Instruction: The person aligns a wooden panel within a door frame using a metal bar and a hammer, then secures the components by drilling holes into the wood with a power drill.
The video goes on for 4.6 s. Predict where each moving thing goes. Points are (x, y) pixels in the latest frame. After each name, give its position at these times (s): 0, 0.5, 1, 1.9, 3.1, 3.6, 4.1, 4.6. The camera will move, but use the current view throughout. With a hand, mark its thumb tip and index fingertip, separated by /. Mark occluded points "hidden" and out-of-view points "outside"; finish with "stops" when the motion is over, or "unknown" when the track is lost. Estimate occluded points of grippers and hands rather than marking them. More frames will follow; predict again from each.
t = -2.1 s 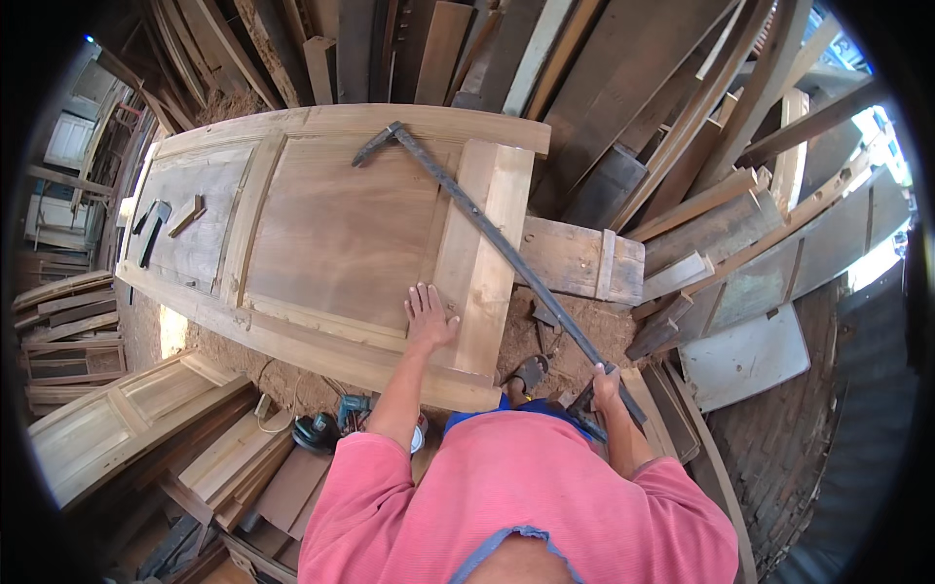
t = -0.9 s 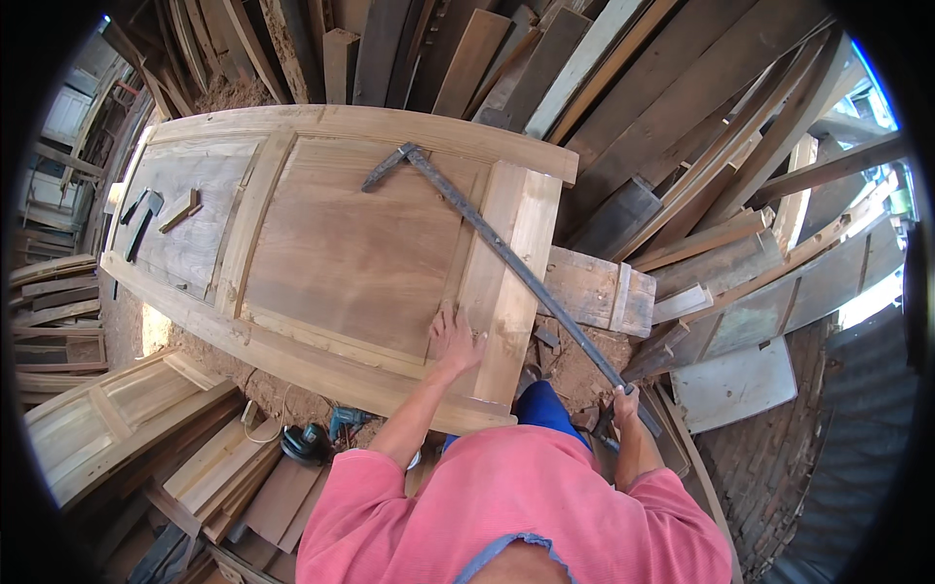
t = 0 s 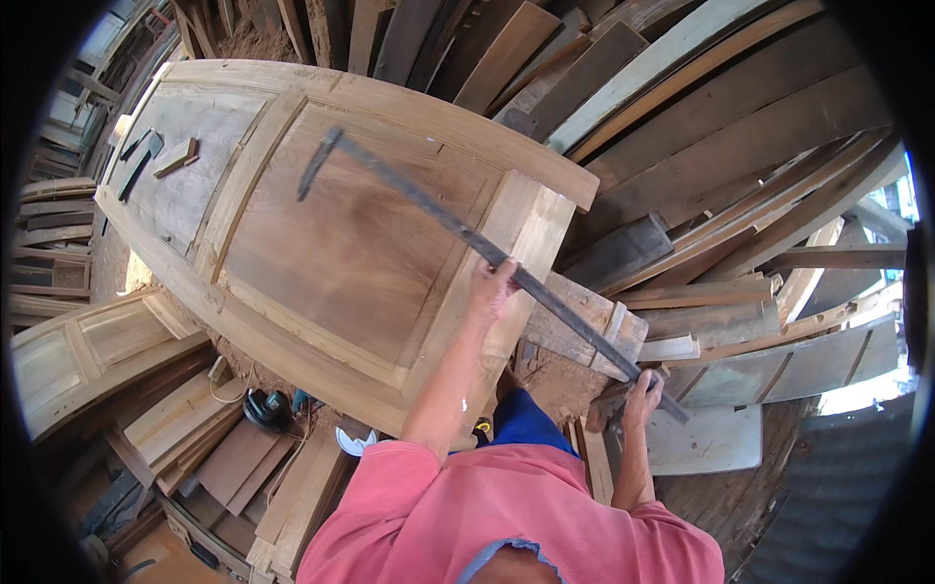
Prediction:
long metal bar clamp: (489, 253) (460, 267) (487, 241) (469, 298) (470, 294) (460, 285) (446, 273) (452, 263)
left hand: (515, 262)/(510, 260) (400, 311)/(405, 312) (461, 291)/(468, 289) (434, 473)/(443, 471) (414, 476)/(418, 469) (395, 472)/(397, 475) (374, 463)/(375, 466) (375, 464)/(374, 466)
right hand: (648, 371)/(647, 371) (560, 174)/(571, 148) (527, 115)/(525, 95) (579, 142)/(596, 147) (598, 188)/(612, 181) (533, 153)/(528, 128) (524, 145)/(524, 121) (561, 136)/(565, 136)

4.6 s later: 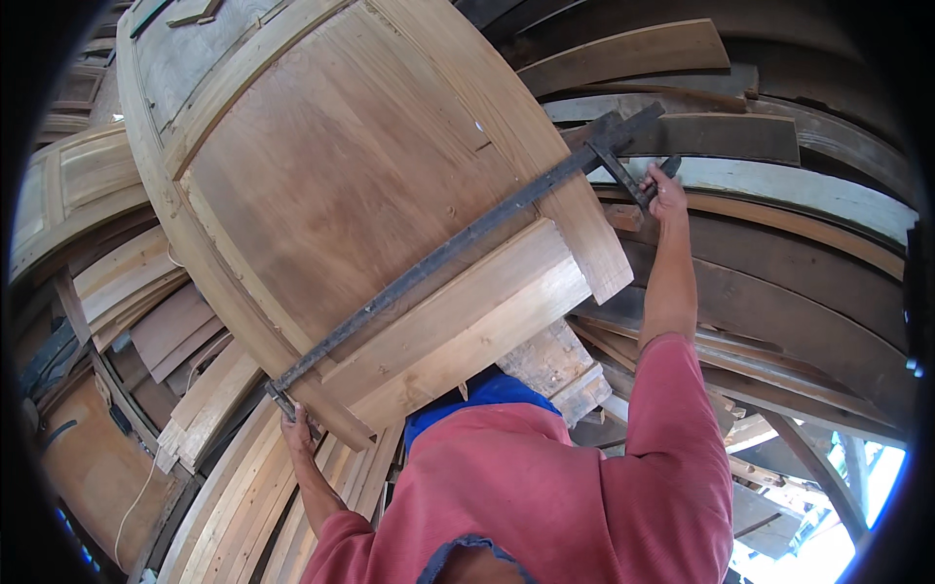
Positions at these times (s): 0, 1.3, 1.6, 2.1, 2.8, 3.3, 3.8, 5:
long metal bar clamp: (456, 245) (456, 245) (456, 254) (447, 263) (451, 266) (453, 266) (438, 278) (429, 286)
right hand: (644, 168)/(648, 170) (587, 155)/(601, 132) (594, 152)/(605, 136) (593, 159)/(599, 141) (615, 158)/(626, 136) (658, 171)/(656, 182) (658, 170)/(672, 166) (610, 157)/(609, 138)

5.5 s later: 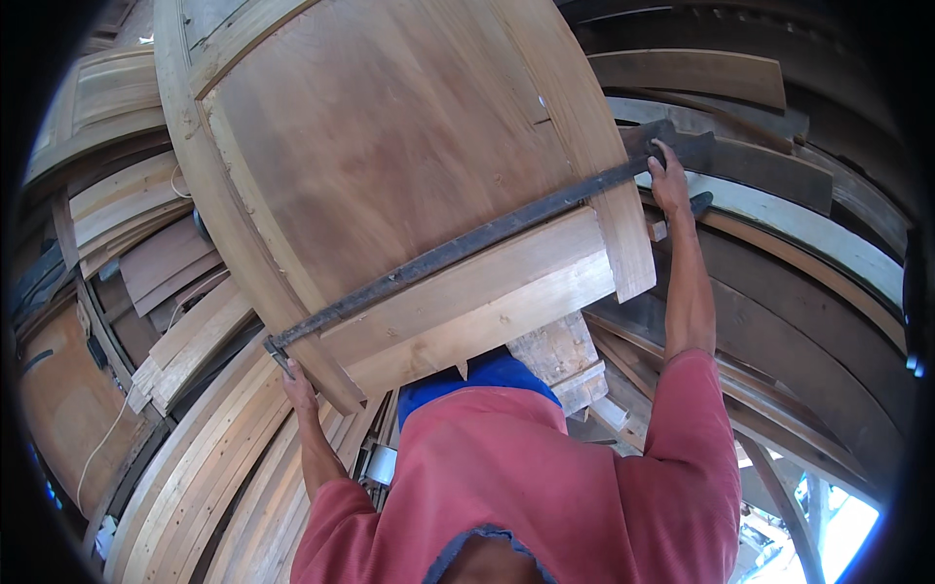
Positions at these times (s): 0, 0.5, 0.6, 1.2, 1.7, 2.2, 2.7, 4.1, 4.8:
left hand: (290, 359)/(300, 358) (283, 356)/(296, 348) (283, 355)/(295, 348) (278, 352)/(292, 343) (278, 351)/(293, 348) (273, 351)/(288, 346) (271, 357)/(284, 347) (303, 380)/(318, 367) (327, 363)/(309, 370)
right hand: (653, 158)/(658, 140) (646, 163)/(653, 144) (647, 163)/(654, 144) (646, 161)/(651, 144) (690, 197)/(685, 198) (689, 185)/(683, 193) (686, 184)/(683, 190) (702, 180)/(702, 189) (707, 187)/(701, 184)

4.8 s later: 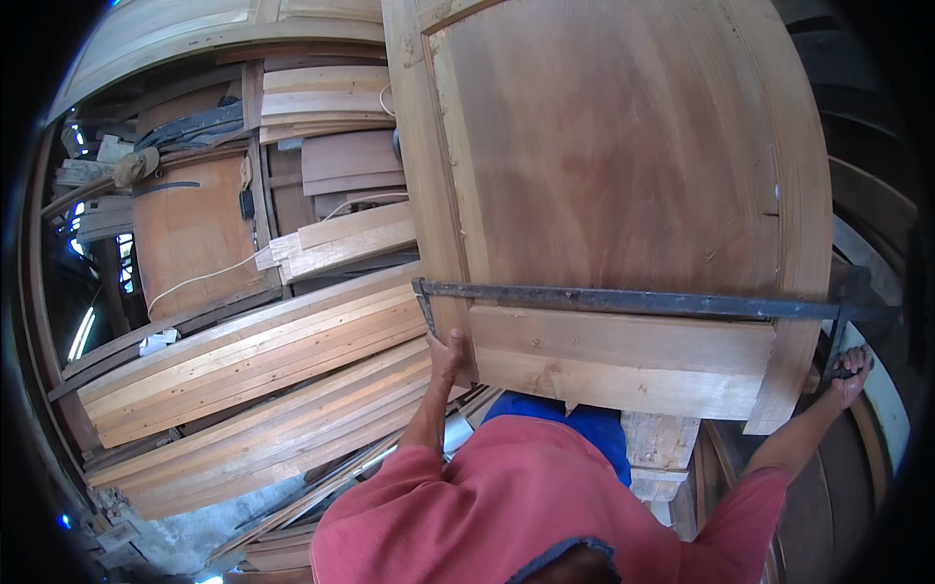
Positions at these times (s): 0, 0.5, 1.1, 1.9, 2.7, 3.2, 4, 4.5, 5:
long metal bar clamp: (650, 302) (657, 289) (640, 288) (648, 285) (643, 283) (648, 296) stops
left hand: (456, 329)/(436, 325) (476, 325)/(436, 322) (473, 328)/(447, 326) (486, 331)/(462, 316) (465, 327)/(467, 320) (435, 205)/(420, 174) unknown
right hand: (866, 352)/(862, 346) (856, 336)/(851, 343) (858, 336)/(852, 342) (573, 252)/(595, 234) (542, 251)/(560, 240) (546, 245)/(559, 239) (546, 233)/(556, 241) (563, 230)/(576, 242) (577, 241)/(587, 248)

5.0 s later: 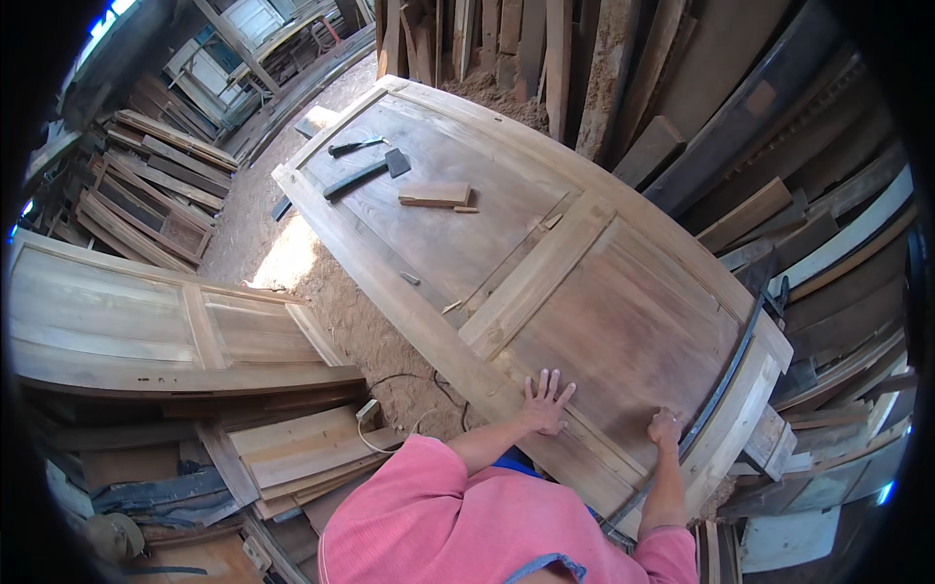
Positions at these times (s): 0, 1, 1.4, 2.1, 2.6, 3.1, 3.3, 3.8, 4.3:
dark square-headed hammer: (367, 174) (367, 174) (380, 170) (402, 172) (488, 256) (498, 276) (501, 275) (499, 304) (545, 412)
black-handled chisel: (355, 146) (355, 146) (355, 146) (355, 146) (355, 146) (369, 147) (413, 153) (431, 191) (554, 277)
small wooden block: (434, 194) (434, 194) (434, 194) (434, 194) (434, 194) (434, 194) (434, 194) (462, 194) (566, 281)
left hand: (567, 423)/(571, 383) (408, 212)/(394, 197) (381, 192)/(368, 175) (410, 198)/(407, 194) (405, 160)/(398, 142) (381, 150)/(377, 150) (426, 171)/(414, 166) (444, 217)/(446, 196) (556, 302)/(548, 271)
right hand: (652, 421)/(655, 420) (548, 340)/(574, 329) (537, 350)/(572, 342) (465, 229)/(486, 224) (507, 257)/(511, 260) (501, 288)/(508, 297) (501, 287)/(506, 296) (493, 308)/(500, 313) (537, 400)/(539, 407)

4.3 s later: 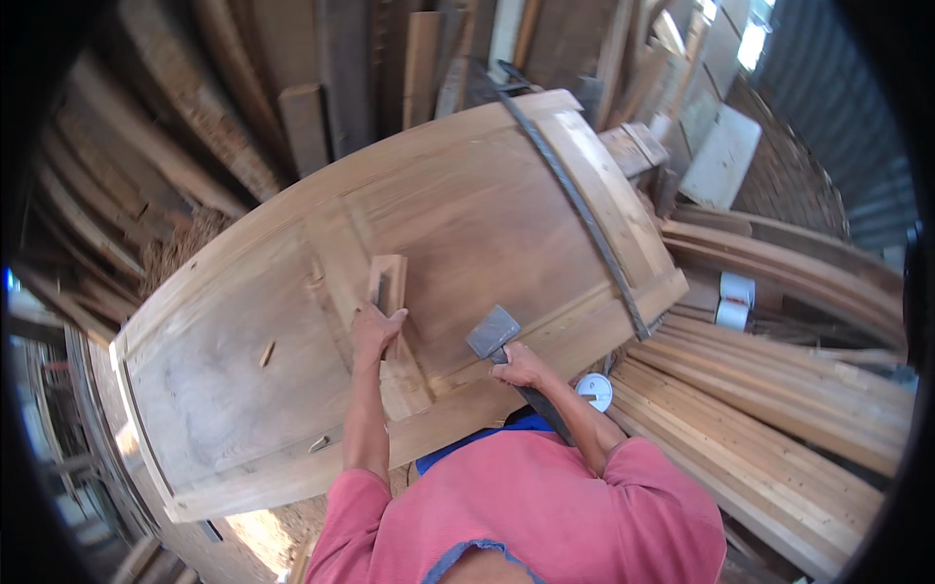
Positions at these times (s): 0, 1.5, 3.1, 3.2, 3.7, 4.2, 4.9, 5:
dark square-headed hammer: (516, 372) (731, 254) (707, 168) (706, 153) (634, 147) (636, 144) (648, 167) (664, 175)
black-handled chisel: (378, 310) (432, 323) stops
left hand: (403, 315)/(366, 308) (610, 239)/(589, 215) (598, 202)/(574, 189) stops
right hand: (496, 372)/(504, 372) (711, 256)/(706, 255) (693, 165)/(688, 161) (697, 146)/(694, 142) (611, 147)/(609, 146) (619, 141)/(620, 141) (627, 175)/(618, 172) (645, 185)/(631, 179)

